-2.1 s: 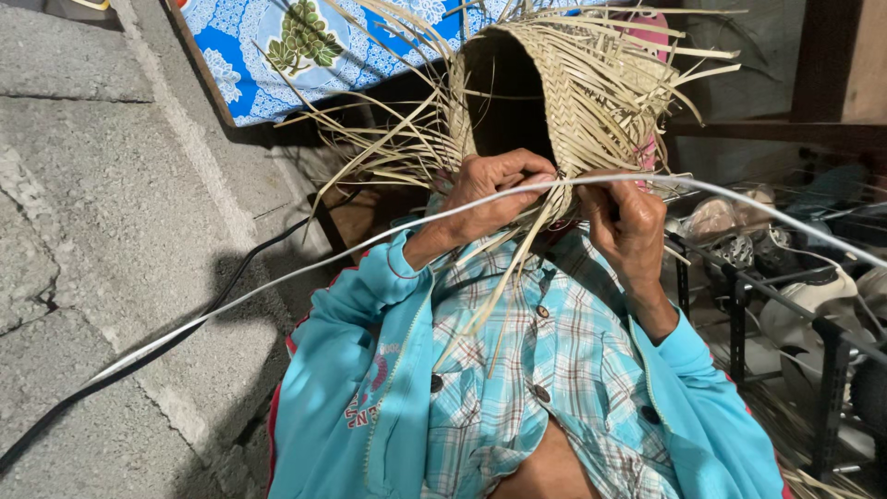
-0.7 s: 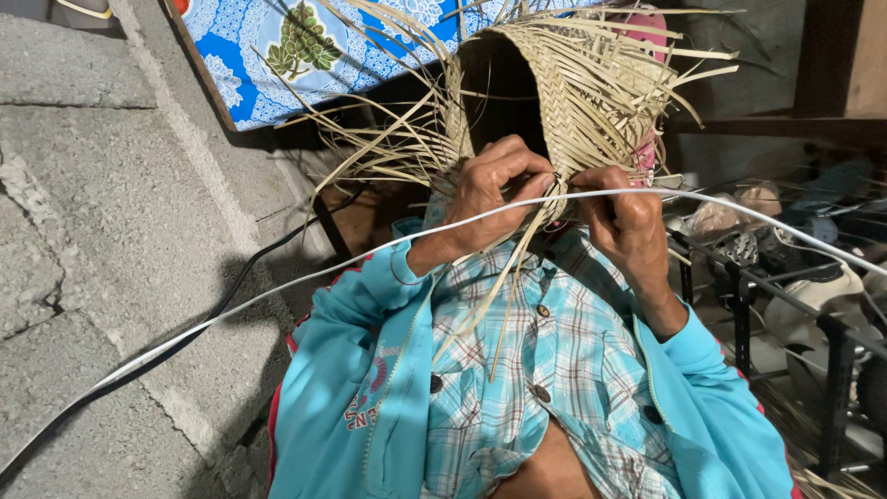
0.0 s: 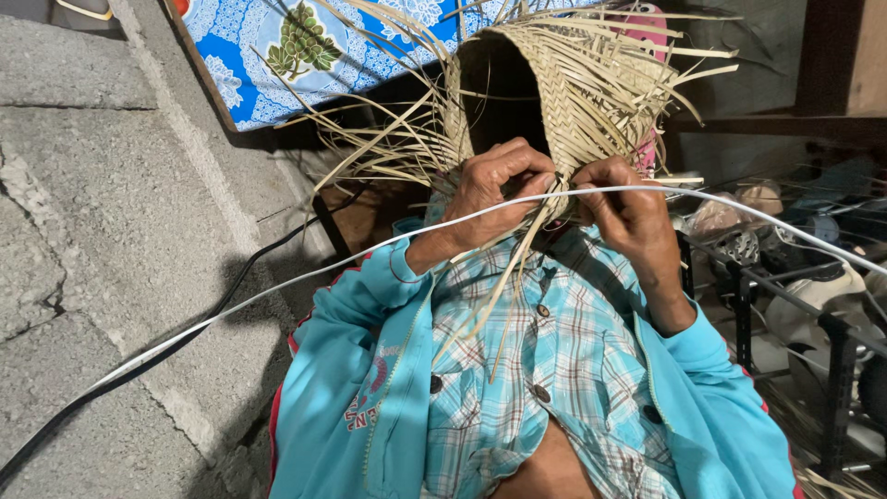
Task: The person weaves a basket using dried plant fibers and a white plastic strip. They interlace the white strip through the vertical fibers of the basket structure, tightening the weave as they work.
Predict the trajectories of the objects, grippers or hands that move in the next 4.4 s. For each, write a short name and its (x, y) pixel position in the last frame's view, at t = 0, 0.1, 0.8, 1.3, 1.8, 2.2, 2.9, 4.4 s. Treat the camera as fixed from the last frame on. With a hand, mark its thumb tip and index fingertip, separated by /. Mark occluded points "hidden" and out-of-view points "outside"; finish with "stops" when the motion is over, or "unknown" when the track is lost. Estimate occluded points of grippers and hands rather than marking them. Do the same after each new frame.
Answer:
thin metal weaving tool: (658, 182) (658, 180) (655, 178) (656, 177) (656, 178) (656, 178) (662, 255) hidden
left hand: (553, 179)/(552, 175) (551, 178)/(551, 173) (552, 174)/(548, 169) (555, 176)/(553, 170) (555, 175)/(552, 168) (553, 176)/(551, 164) (567, 174)/(548, 184) (566, 197)/(553, 191)
right hand: (578, 185)/(580, 186) (574, 183)/(579, 179) (575, 182)/(580, 180) (573, 182)/(580, 179) (575, 183)/(580, 180) (572, 184)/(578, 180) (596, 218)/(573, 177) (642, 246)/(620, 206)

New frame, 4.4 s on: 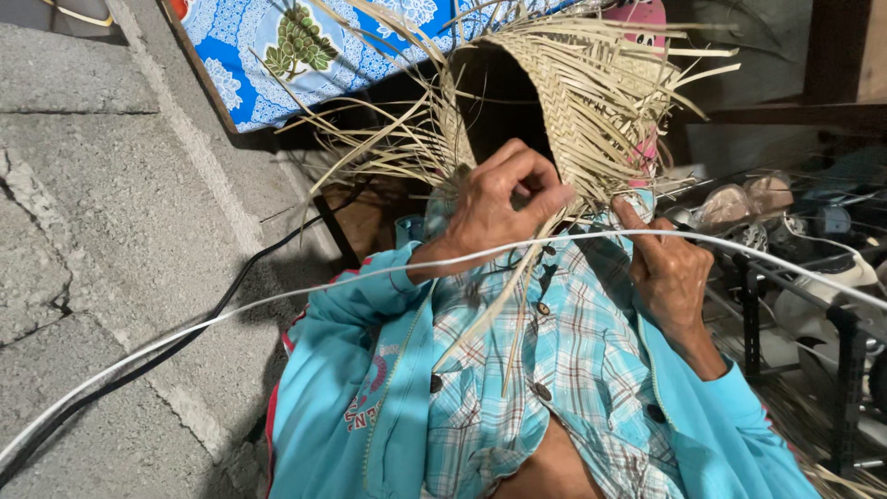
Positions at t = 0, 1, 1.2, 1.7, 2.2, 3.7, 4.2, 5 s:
partly woven straw basket: (557, 114) (559, 115) (560, 116) (561, 115) (559, 127) (557, 114) (566, 118) (578, 103)
thin metal weaving tool: hidden hidden hidden hidden hidden hidden (820, 127) (731, 99)
left hand: (563, 193)/(550, 187) (563, 200)/(541, 181) (558, 200)/(541, 194) (563, 188)/(548, 181) (567, 207)/(555, 203) (556, 175)/(549, 183) (574, 176)/(571, 142) (575, 191)/(574, 121)
right hand: (643, 242)/(619, 201) (635, 250)/(613, 202) (634, 252)/(611, 199) (629, 254)/(606, 206) (637, 249)/(618, 205) (679, 252)/(670, 234) (684, 132)/(668, 119) (632, 186)/(607, 174)

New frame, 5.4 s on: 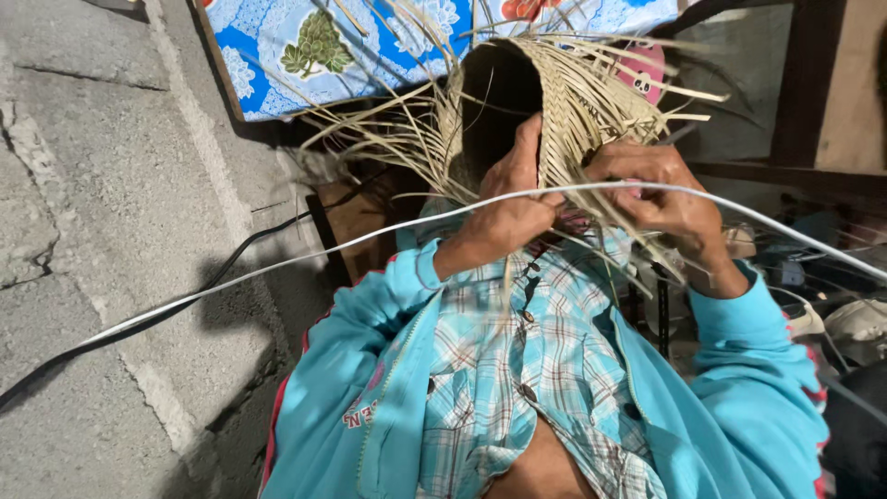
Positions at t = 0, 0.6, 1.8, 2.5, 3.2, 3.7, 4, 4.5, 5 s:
left hand: (555, 185)/(546, 113) (534, 93)/(524, 63) (534, 130)/(532, 126) (546, 146)/(536, 137) (532, 136)/(546, 130) (536, 130)/(545, 139) (540, 134)/(547, 142) (533, 127)/(551, 126) (528, 151)/(536, 151)
right hand: (609, 196)/(592, 183) (587, 134)/(581, 118) (585, 212)/(570, 174) (586, 218)/(569, 176) (568, 203)/(571, 170) (585, 209)/(568, 173) (585, 212)/(567, 171) (574, 195)/(566, 170) (573, 186)/(568, 168)

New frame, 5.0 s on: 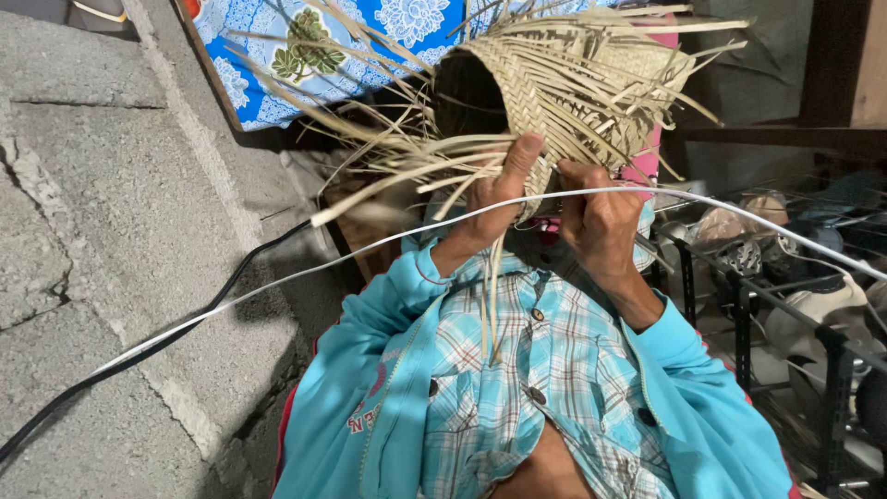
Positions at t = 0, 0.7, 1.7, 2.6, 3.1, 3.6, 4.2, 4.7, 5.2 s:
left hand: (526, 149)/(534, 146) (503, 112)/(401, 68) (284, 116)/(288, 97) (516, 148)/(533, 136) (459, 151)/(464, 141) (527, 148)/(524, 143) (521, 138)/(515, 136) (513, 141)/(509, 135) (508, 170)/(505, 168)
right hand: (575, 182)/(568, 166) (571, 173)/(571, 166) (572, 181)/(570, 172) (574, 195)/(567, 174) (564, 184)/(568, 174) (565, 182)/(569, 173) (555, 172)/(562, 164) (561, 172)/(565, 163) (566, 173)/(567, 163)

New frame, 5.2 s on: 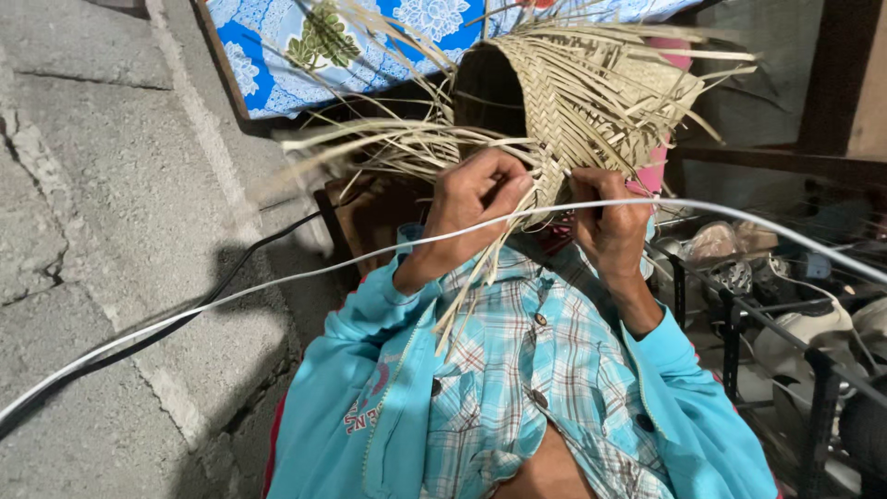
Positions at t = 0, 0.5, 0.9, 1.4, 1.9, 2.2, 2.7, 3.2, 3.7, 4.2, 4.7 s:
left hand: (525, 178)/(522, 175) (533, 153)/(531, 146) (539, 150)/(537, 149) (543, 153)/(540, 154) (549, 161)/(543, 157) (548, 165)/(543, 159) (561, 150)/(549, 148) (551, 150)/(524, 117) (546, 171)/(532, 168) (540, 167)/(536, 167) (544, 153)/(535, 165)
right hand: (579, 185)/(580, 175) (573, 182)/(580, 179) (575, 181)/(583, 177) (579, 182)/(585, 180) (584, 183)/(590, 183) (584, 184)/(591, 184) (584, 182)/(587, 179) (583, 185)/(588, 171) (582, 201)/(580, 181) (598, 241)/(577, 188) (642, 259)/(625, 219)

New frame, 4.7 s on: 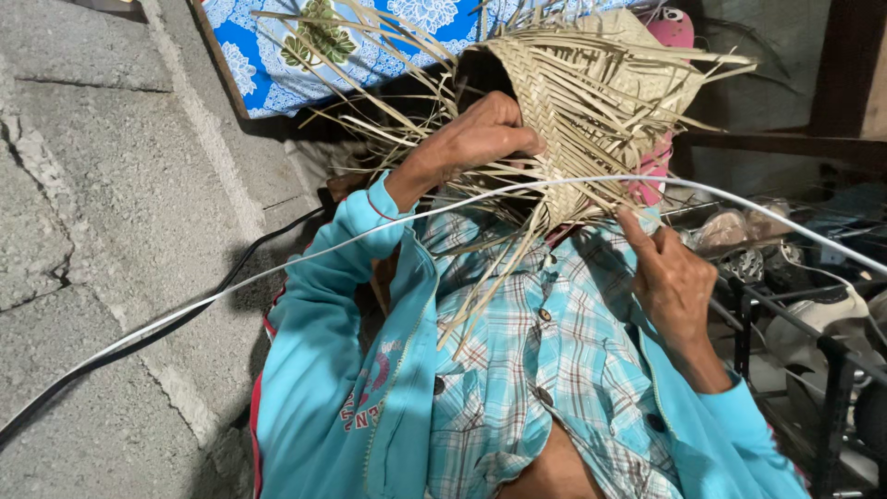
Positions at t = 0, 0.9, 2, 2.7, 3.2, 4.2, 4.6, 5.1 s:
left hand: (541, 142)/(532, 155) (555, 176)/(561, 156) (563, 178)/(561, 159) (564, 155)/(568, 164) (564, 157)/(558, 174) (554, 163)/(563, 169) (557, 167)/(569, 174) (545, 148)/(562, 154)
right hand: (644, 249)/(626, 208) (709, 276)/(701, 236) (584, 198)/(597, 190) (620, 219)/(623, 201) (613, 217)/(600, 181) (588, 210)/(579, 181) (588, 211)/(579, 185) (585, 201)/(580, 183)

